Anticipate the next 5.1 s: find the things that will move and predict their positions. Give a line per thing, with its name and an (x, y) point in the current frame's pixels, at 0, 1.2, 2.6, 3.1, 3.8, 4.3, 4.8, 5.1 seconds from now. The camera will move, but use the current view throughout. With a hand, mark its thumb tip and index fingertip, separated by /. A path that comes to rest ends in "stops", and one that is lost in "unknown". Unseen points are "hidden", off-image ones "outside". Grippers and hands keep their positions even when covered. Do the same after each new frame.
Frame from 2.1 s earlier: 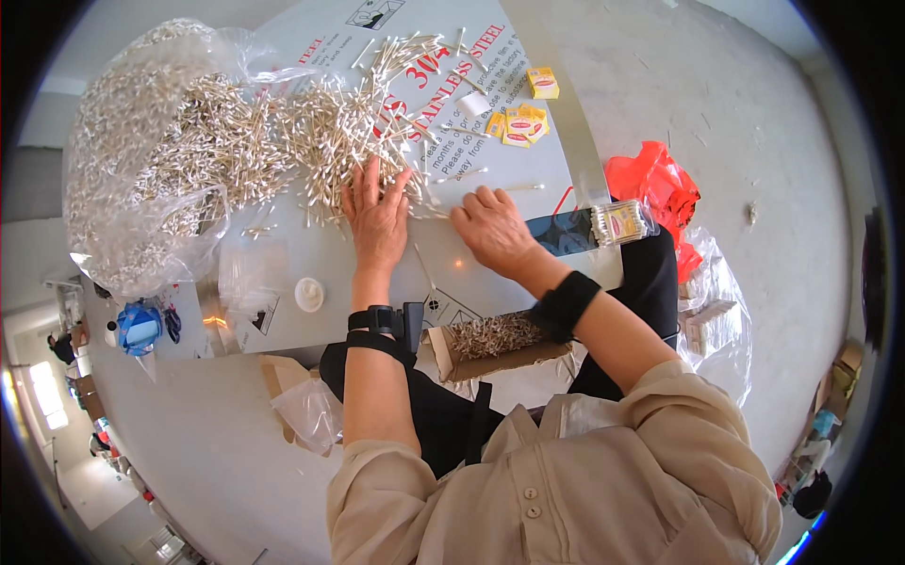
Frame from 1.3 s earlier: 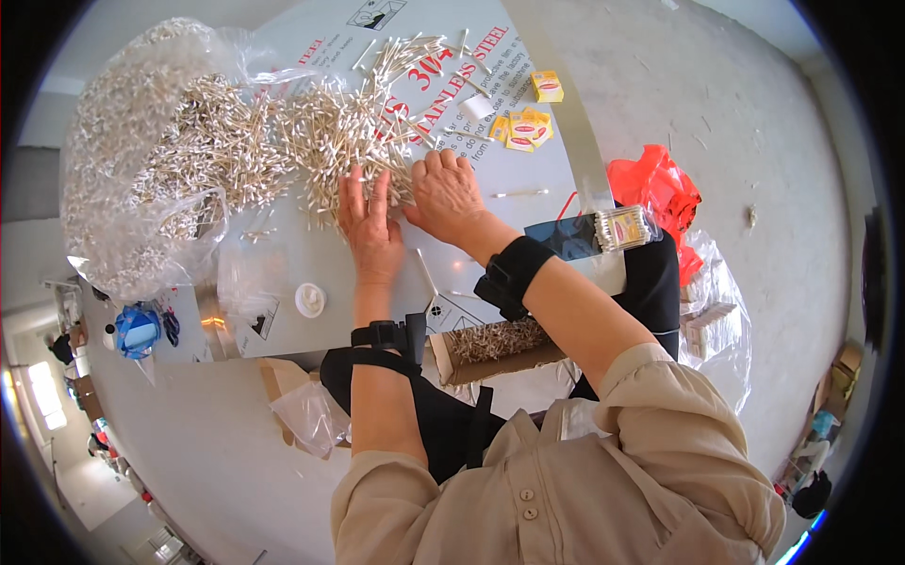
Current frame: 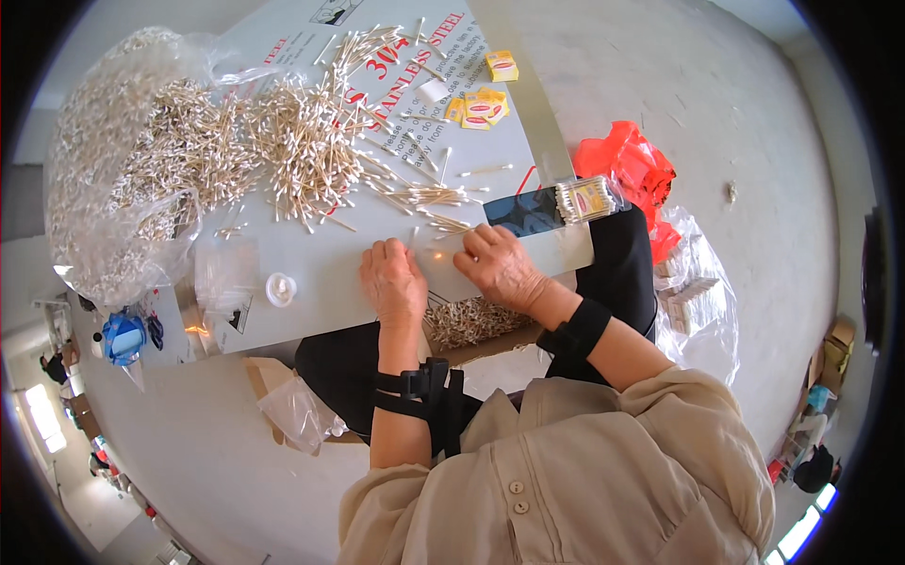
bunch of cotton swabs: (448, 223) (475, 237) (466, 220) (471, 232) (475, 229) stops
left hand: (408, 255)/(401, 255) (465, 244)/(462, 218) (459, 230)/(451, 201) (452, 201)/(452, 199) (458, 215)/(453, 212) (453, 216)/(453, 211) (451, 218)/(452, 213) (455, 236)/(457, 226)
right hand: (472, 273)/(472, 265) (454, 188)/(457, 182) (496, 230)/(496, 221) (498, 246)/(500, 238) (495, 212)/(498, 207) (493, 200)/(499, 199) (494, 194)/(499, 194) (502, 215)/(501, 206)

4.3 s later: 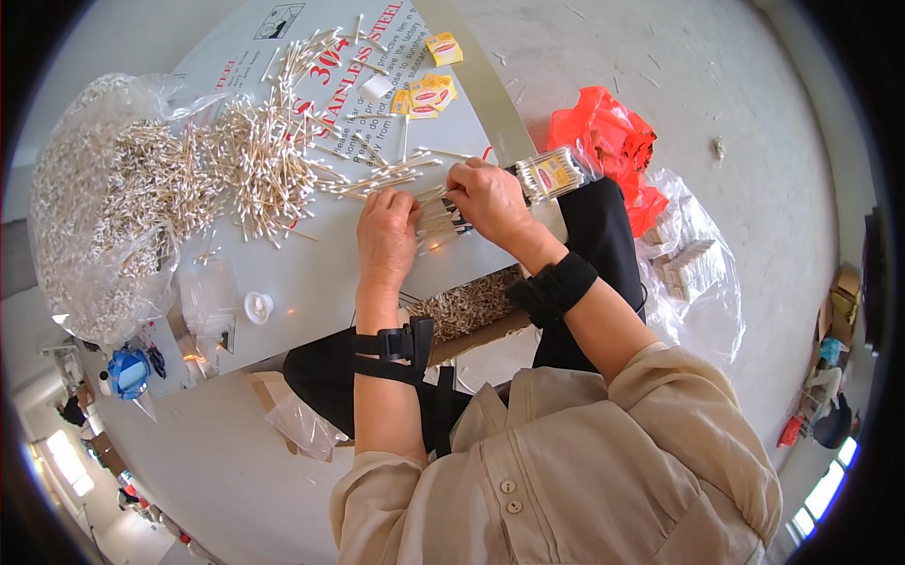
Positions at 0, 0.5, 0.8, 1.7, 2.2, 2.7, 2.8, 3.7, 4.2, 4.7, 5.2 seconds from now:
bunch of cotton swabs: (438, 220) (439, 218) (439, 216) (432, 212) (434, 208) (431, 203) (428, 202) (420, 204) stops
left hand: (414, 212)/(412, 207) (412, 214)/(412, 210) (418, 232)/(417, 222) (420, 235)/(417, 232) (416, 229)/(412, 227) (424, 231)/(422, 219) (433, 236)/(432, 227) (425, 267)/(424, 260) (435, 268)/(430, 267) (426, 256)/(421, 254) (426, 264)/(419, 265)
right hand: (453, 189)/(459, 187) (453, 183)/(458, 182) (464, 204)/(461, 194) (467, 222)/(467, 209) (480, 216)/(486, 207) (486, 229)/(491, 222) (482, 238)/(486, 232) (469, 229)/(477, 224) (474, 252)/(481, 247) (466, 251)/(469, 242) (457, 255)/(453, 249)

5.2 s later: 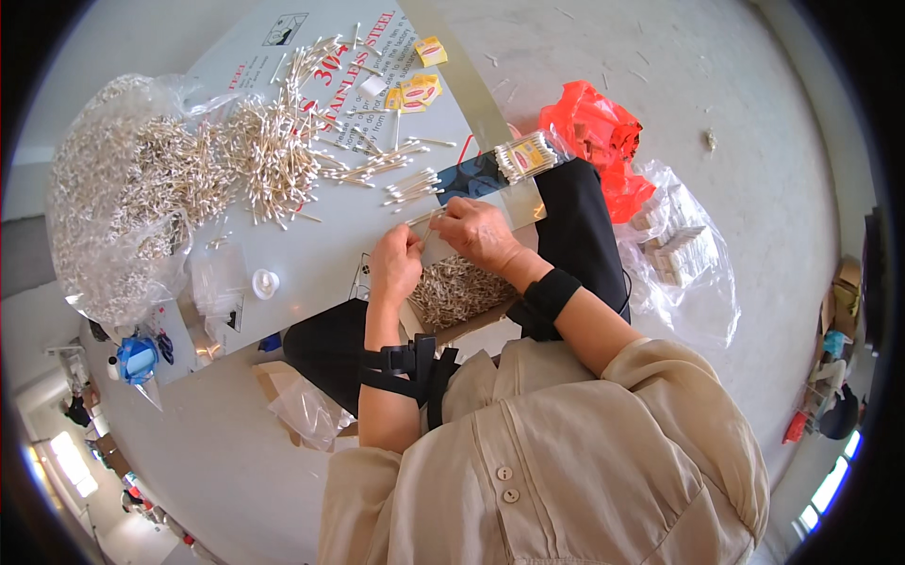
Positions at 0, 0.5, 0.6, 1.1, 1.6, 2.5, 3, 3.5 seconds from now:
bunch of cotton swabs: (412, 188) (412, 188) (412, 188) (432, 196) (423, 191) (439, 193) (442, 195) (433, 194)
left hand: (419, 245)/(412, 246) (417, 234)/(414, 231) (422, 227)/(415, 213) (448, 225)/(409, 183) (390, 189)/(376, 168) (453, 215)/(422, 174) (460, 217)/(427, 175) (397, 189)/(383, 166)
right hand: (446, 235)/(442, 229) (461, 257)/(461, 253) (465, 255)/(466, 251) (466, 206)/(464, 190) (445, 159)/(437, 148) (452, 180)/(449, 176) (459, 174)/(458, 174) (462, 163)/(452, 153)

